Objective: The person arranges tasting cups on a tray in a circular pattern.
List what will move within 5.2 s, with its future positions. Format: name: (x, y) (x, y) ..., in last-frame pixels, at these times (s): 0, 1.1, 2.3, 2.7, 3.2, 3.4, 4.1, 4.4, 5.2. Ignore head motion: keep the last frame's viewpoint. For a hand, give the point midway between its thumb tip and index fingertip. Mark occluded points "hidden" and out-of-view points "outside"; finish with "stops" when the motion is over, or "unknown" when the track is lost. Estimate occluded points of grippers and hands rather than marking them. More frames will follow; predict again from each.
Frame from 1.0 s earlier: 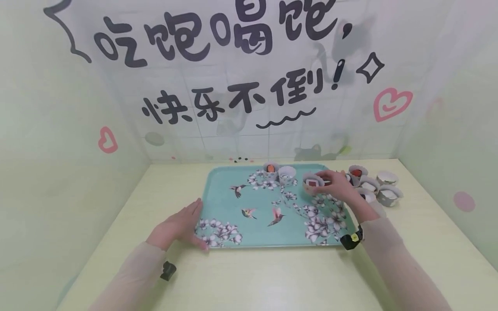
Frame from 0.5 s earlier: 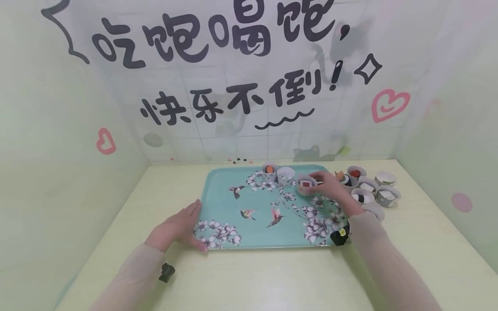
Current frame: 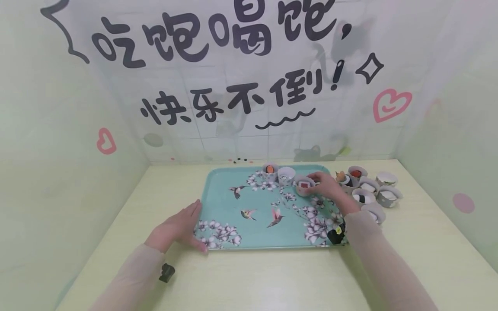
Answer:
cup with yellow-centered sushi: (373, 215) (373, 215) (373, 215) (373, 218) (373, 218) (373, 217) (369, 215) (364, 212) (350, 209)
right hand: (298, 183) (329, 195) (370, 213) (369, 214) (369, 214) (369, 214) (363, 212) (359, 209) (341, 205)

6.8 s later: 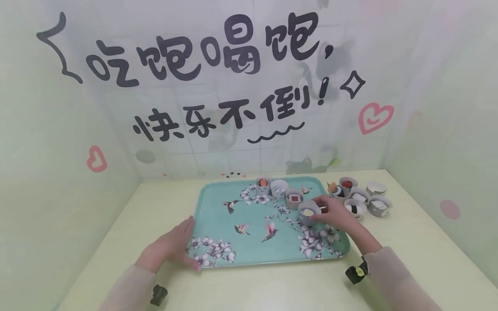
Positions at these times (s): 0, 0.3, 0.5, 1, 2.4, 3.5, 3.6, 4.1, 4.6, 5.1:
right hand: (302, 209) (298, 210) (297, 211) (296, 209) (316, 203) (361, 204) (361, 204) (360, 207) (356, 207) (352, 207)

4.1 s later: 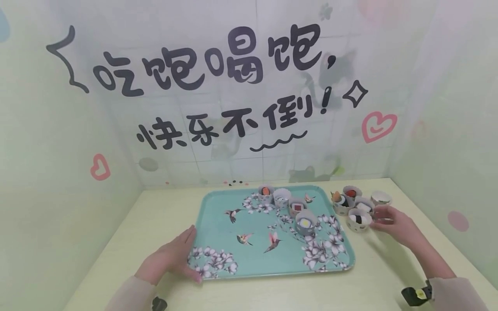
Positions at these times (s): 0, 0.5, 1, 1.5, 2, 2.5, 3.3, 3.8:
right hand: (364, 216) (361, 216) (356, 216) (350, 218) (348, 219) (349, 220) (350, 219) (354, 219)

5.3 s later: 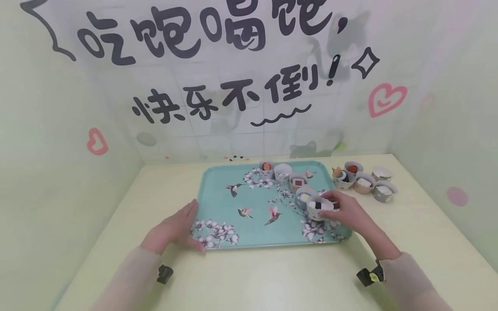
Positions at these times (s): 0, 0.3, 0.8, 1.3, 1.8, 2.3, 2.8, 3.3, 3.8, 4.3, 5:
cup with seaweed-banded sushi: (319, 207) (310, 209) (304, 215) stops
right hand: (312, 205) (304, 207) (299, 213) (299, 211) (302, 208) (309, 202) (316, 198) (326, 195) (338, 190) (355, 181) (375, 174)

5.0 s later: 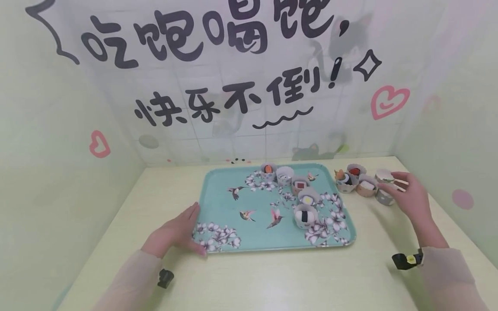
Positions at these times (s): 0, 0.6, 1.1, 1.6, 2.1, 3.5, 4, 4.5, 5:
gray cup with white sushi: (385, 195) (385, 195) (387, 194) (388, 196) (387, 197) (372, 197) (348, 191) (316, 190) (293, 195)
right hand: (378, 177) (387, 180) (384, 189) (385, 191) (384, 193) (366, 195) (340, 189) (308, 187) (285, 192)

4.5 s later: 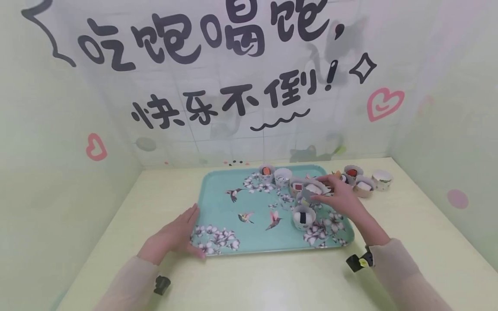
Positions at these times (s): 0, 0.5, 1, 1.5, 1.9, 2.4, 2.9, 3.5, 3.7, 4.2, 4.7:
gray cup with white sushi: (314, 191) (291, 196) (283, 206) (281, 215) (281, 220) stops
right hand: (307, 188) (283, 193) (274, 203) (273, 215) (276, 218) (293, 203) (329, 185) (365, 177) (365, 180) (360, 184) (359, 186)

